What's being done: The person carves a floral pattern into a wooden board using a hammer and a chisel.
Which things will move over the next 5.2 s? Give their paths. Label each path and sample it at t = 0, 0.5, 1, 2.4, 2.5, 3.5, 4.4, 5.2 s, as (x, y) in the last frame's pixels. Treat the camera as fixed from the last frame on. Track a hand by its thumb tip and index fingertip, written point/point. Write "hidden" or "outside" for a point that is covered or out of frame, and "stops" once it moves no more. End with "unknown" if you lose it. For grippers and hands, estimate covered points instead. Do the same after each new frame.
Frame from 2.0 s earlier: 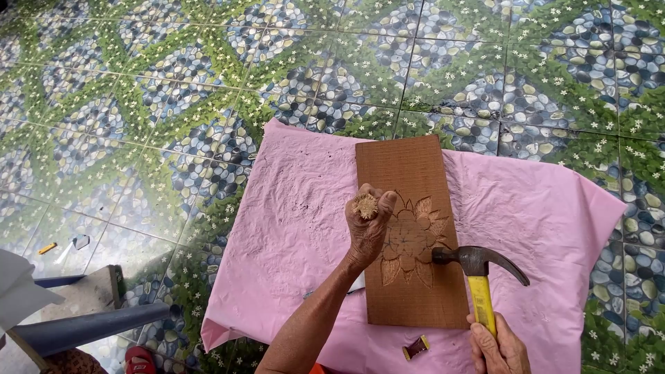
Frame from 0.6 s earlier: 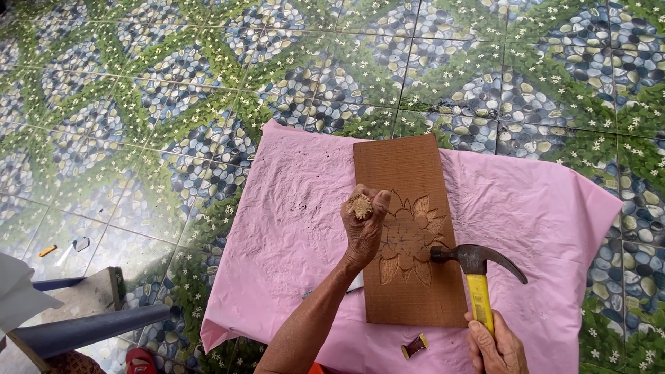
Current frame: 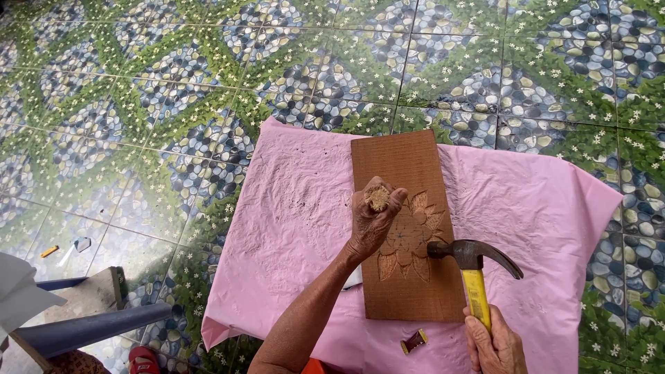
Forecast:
claw hammer with yellow handle: (474, 280) (469, 252) (463, 233) (480, 256) (479, 257) (470, 261) stops
wooden-handled chisel: (378, 202) (372, 201) (385, 206) (355, 203) (355, 204) (353, 210) stops
left hand: (404, 193)/(394, 202) (399, 194)/(392, 201) (413, 204)/(407, 191) (381, 190)/(371, 202) (379, 191)/(370, 203) (379, 195)/(370, 206) stops
right hand: (469, 322)/(464, 311) (467, 302)/(478, 276) (473, 285)/(475, 255) (483, 306)/(476, 289) (483, 306)/(476, 289) (475, 310)/(469, 292) stops

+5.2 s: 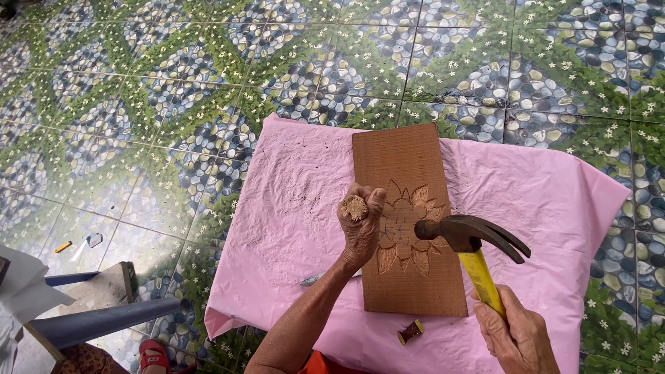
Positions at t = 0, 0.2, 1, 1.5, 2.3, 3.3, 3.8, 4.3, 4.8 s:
claw hammer with yellow handle: (472, 260) (471, 261) (468, 262) (467, 263) (438, 241) (421, 229) (419, 230) (457, 231) (446, 238)
wooden-handled chisel: (356, 210) (356, 211) (354, 213) (354, 213) (364, 199) (357, 202) (351, 203) (340, 209) (347, 210)
left hand: (382, 194)/(373, 206) (382, 194)/(371, 207) (380, 195)/(369, 209) (380, 196)/(371, 209) (391, 188)/(388, 188) (390, 192)/(386, 195) (384, 195)/(376, 190) (366, 192)/(358, 206) (373, 193)/(366, 206)
right hand: (477, 310)/(471, 293) (475, 311)/(471, 297) (474, 312)/(469, 298) (473, 312)/(468, 298) (458, 276)/(461, 243) (444, 261)/(449, 228) (444, 262)/(450, 225) (469, 278)/(471, 256) (462, 286)/(460, 263)

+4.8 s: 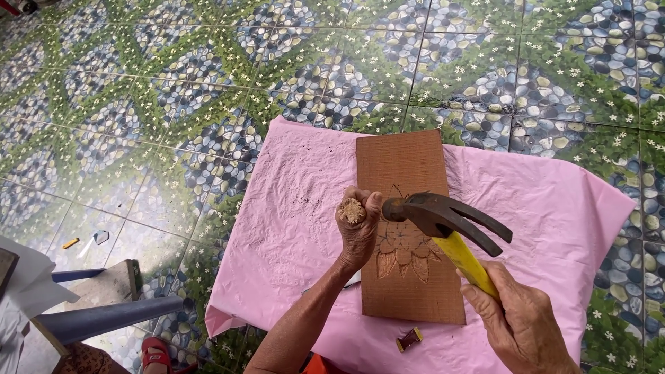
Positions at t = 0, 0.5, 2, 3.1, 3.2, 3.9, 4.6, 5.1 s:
claw hammer with yellow handle: (452, 244) (446, 249) (443, 248) (462, 223) (516, 226) (440, 228) (520, 274) (528, 292)
wooden-handled chisel: (353, 213) (357, 215) (359, 214) (370, 205) (371, 207) (367, 212) (360, 238) (354, 293)
left hand: (380, 197)/(372, 210) (382, 199)/(375, 210) (386, 198)/(378, 209) (393, 193)/(387, 198) (394, 192)/(386, 202) (391, 209)/(387, 204) (371, 240)/(364, 231) (365, 289)/(368, 267)
right hand: (467, 294)/(466, 271) (464, 295)/(461, 280) (463, 295)/(459, 272) (475, 263)/(482, 230) (503, 264)/(524, 219) (464, 262)/(469, 239) (499, 310)/(512, 304) (521, 328)/(542, 309)

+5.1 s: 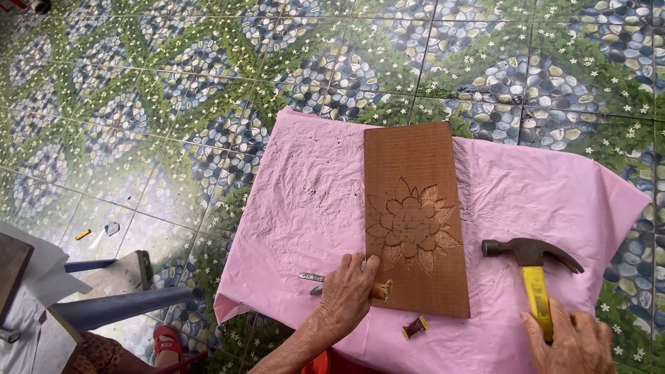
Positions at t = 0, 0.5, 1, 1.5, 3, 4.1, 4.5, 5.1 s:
claw hammer with yellow handle: (535, 286) (540, 301) (540, 301) (540, 301) (481, 285) (473, 278) (463, 265) (414, 270)
wooden-handled chisel: (359, 287) (367, 304) (362, 320) (367, 310) (353, 215) (352, 241) (357, 244) hidden
wooden board with carved flower: (415, 219) (416, 215) (418, 217) (421, 217) (407, 235) stops
small spool of dark red thread: (415, 327) (415, 327) (416, 328) (431, 356) stops
left hand: (370, 283)/(372, 261) (390, 301)/(378, 284) (378, 320)/(382, 292) (388, 308)/(384, 275) (371, 202)/(362, 216) (374, 225)/(366, 238) (385, 226)/(377, 238) (383, 221)/(375, 236)
right hand: (527, 322)/(550, 303) (442, 309)/(459, 278) (421, 338)/(412, 319) (460, 301)/(483, 278) (483, 334)/(485, 313) (473, 318)/(470, 296) (475, 302)/(490, 274) (452, 300)/(456, 270)

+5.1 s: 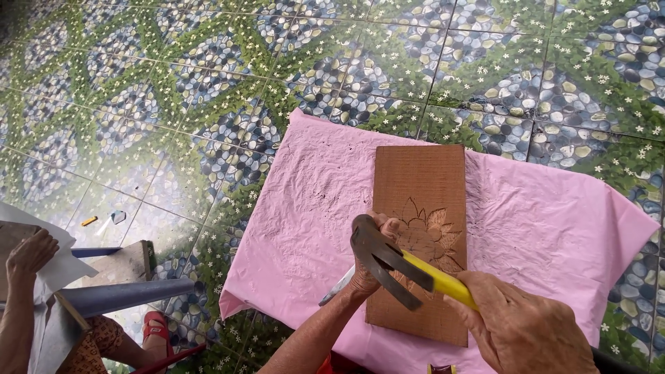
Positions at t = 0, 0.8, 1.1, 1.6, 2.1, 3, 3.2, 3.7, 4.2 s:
claw hammer with yellow handle: (426, 275) (436, 269) (494, 270) (509, 251) (511, 269) (495, 271) (491, 271) (438, 287) (474, 274)
wooden-handled chisel: hidden hidden (385, 234) (362, 229) (361, 260) (362, 262) (367, 264) (380, 254) (393, 244)
left hand: (395, 222)/(385, 236) (412, 220)/(401, 227) (410, 227)/(411, 220) (389, 214)/(378, 227) (386, 241)/(376, 251) (388, 242)/(377, 251) (393, 242)/(380, 251) (416, 235)/(402, 245) (424, 233)/(413, 225)
right hand: (462, 306)/(467, 276) (481, 295)/(489, 277) (511, 309)/(512, 269) (517, 303)/(520, 287) (508, 319)/(511, 303) (496, 318)/(498, 305) (495, 317)/(497, 304) (474, 318)/(480, 293) (502, 308)/(515, 279)

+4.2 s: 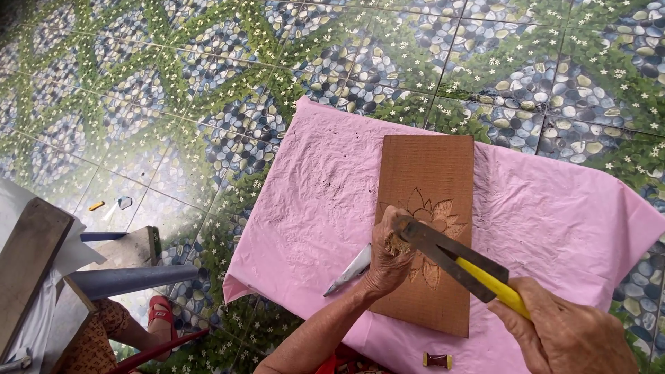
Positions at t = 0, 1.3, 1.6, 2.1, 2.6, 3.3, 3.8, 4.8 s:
claw hammer with yellow handle: (478, 275) (552, 271) (547, 271) (543, 262) (536, 218) (638, 239) (570, 240) (516, 250)
wooden-handled chisel: (397, 243) (430, 173) (431, 177) (433, 181) (438, 196) (434, 201) (408, 189) (367, 213)
left hand: (428, 233)/(417, 225) (449, 183)/(444, 172) (450, 186)/(446, 173) (451, 192)/(447, 177) (456, 211)/(449, 199) (453, 214)/(444, 204) (434, 198)/(427, 202) (392, 210)/(383, 216)
right hand: (505, 311)/(519, 282) (538, 314)/(540, 308) (533, 314)/(536, 308) (531, 306)/(534, 304) (550, 275)/(550, 266) (598, 273)/(587, 291) (570, 288)/(560, 287) (525, 299)/(515, 297)

